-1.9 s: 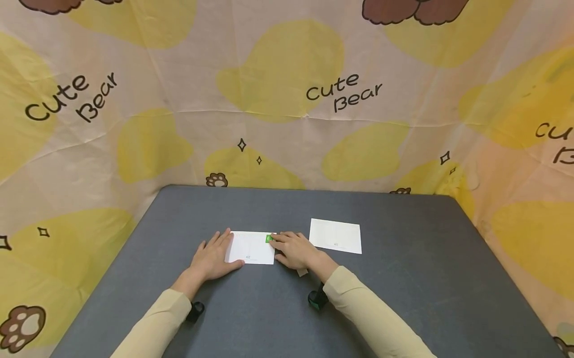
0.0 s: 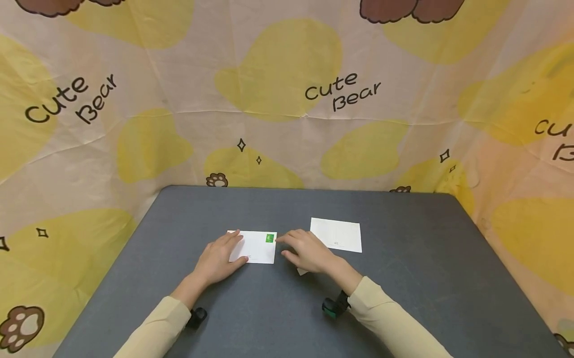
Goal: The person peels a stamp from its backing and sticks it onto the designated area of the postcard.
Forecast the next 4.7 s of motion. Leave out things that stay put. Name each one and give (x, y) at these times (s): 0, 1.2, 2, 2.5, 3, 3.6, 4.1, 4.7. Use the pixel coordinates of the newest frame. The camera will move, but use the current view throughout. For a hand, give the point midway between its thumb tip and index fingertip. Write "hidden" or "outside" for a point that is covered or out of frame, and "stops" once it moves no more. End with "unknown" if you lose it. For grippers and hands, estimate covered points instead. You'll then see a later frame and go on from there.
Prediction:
left hand: (241, 247) (278, 238) (300, 237) (308, 234) (312, 233) stops
right hand: (276, 247) (328, 256) (343, 268) (344, 276) stops

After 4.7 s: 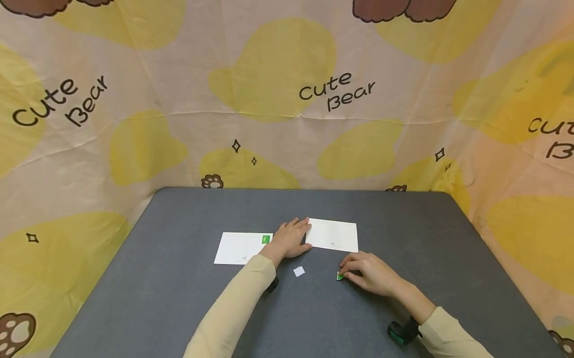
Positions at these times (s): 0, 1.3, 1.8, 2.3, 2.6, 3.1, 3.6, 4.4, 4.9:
green postage stamp: (340, 275) (338, 261) (331, 258) (321, 254) (314, 254) (307, 252) (306, 250) stops
small white stamp backing paper: hidden (338, 261) (331, 258) (321, 254) (314, 254) (307, 252) (306, 250) stops
left hand: (308, 235) (305, 239) (303, 243) (304, 250) (304, 255) (301, 256) (299, 256) stops
right hand: (339, 277) (336, 260) (329, 254) (320, 251) (312, 250) (305, 248) (304, 246) (311, 243) (307, 247)

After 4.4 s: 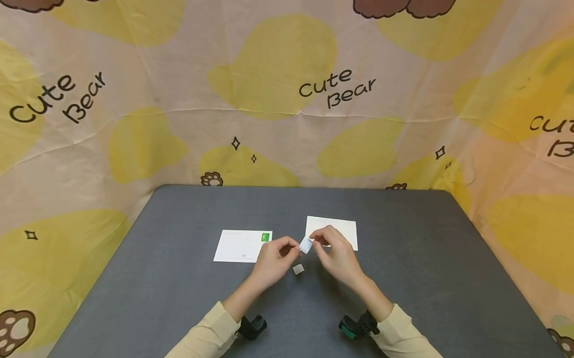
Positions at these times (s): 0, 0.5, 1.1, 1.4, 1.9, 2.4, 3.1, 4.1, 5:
small white stamp backing paper: (306, 245) (304, 245) (303, 249) (303, 250) (304, 252) (305, 253) (309, 249) (314, 259) (317, 265)
right hand: (310, 241) (307, 245) (303, 251) (303, 252) (304, 252) (305, 251) (312, 249) (317, 257) (320, 263)

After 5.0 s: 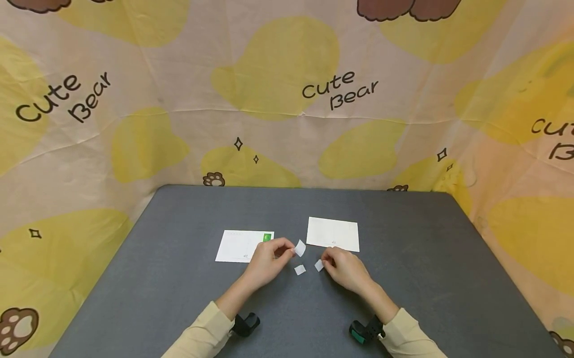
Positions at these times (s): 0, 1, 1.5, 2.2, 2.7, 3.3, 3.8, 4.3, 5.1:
right hand: (322, 263) (313, 246) (305, 250) (308, 255) (310, 252) stops

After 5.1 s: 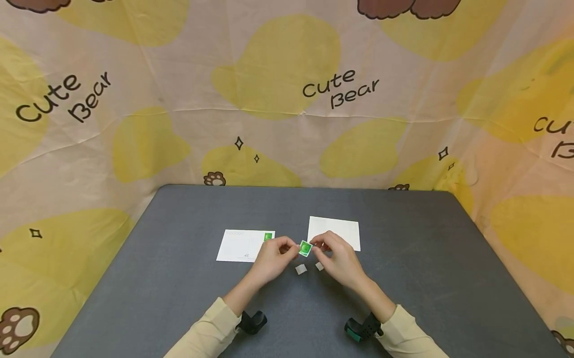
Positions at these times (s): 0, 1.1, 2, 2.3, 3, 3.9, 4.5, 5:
green postage stamp: (305, 249) (313, 250) (330, 247) (331, 249) (332, 251) (336, 244) (346, 234) (351, 227)
left hand: (296, 251) (300, 253) (301, 238) (304, 232) (313, 229) (313, 230) unknown
right hand: (310, 247) (317, 247) (333, 246) (334, 247) (334, 248) (339, 242) (349, 232) (354, 225)

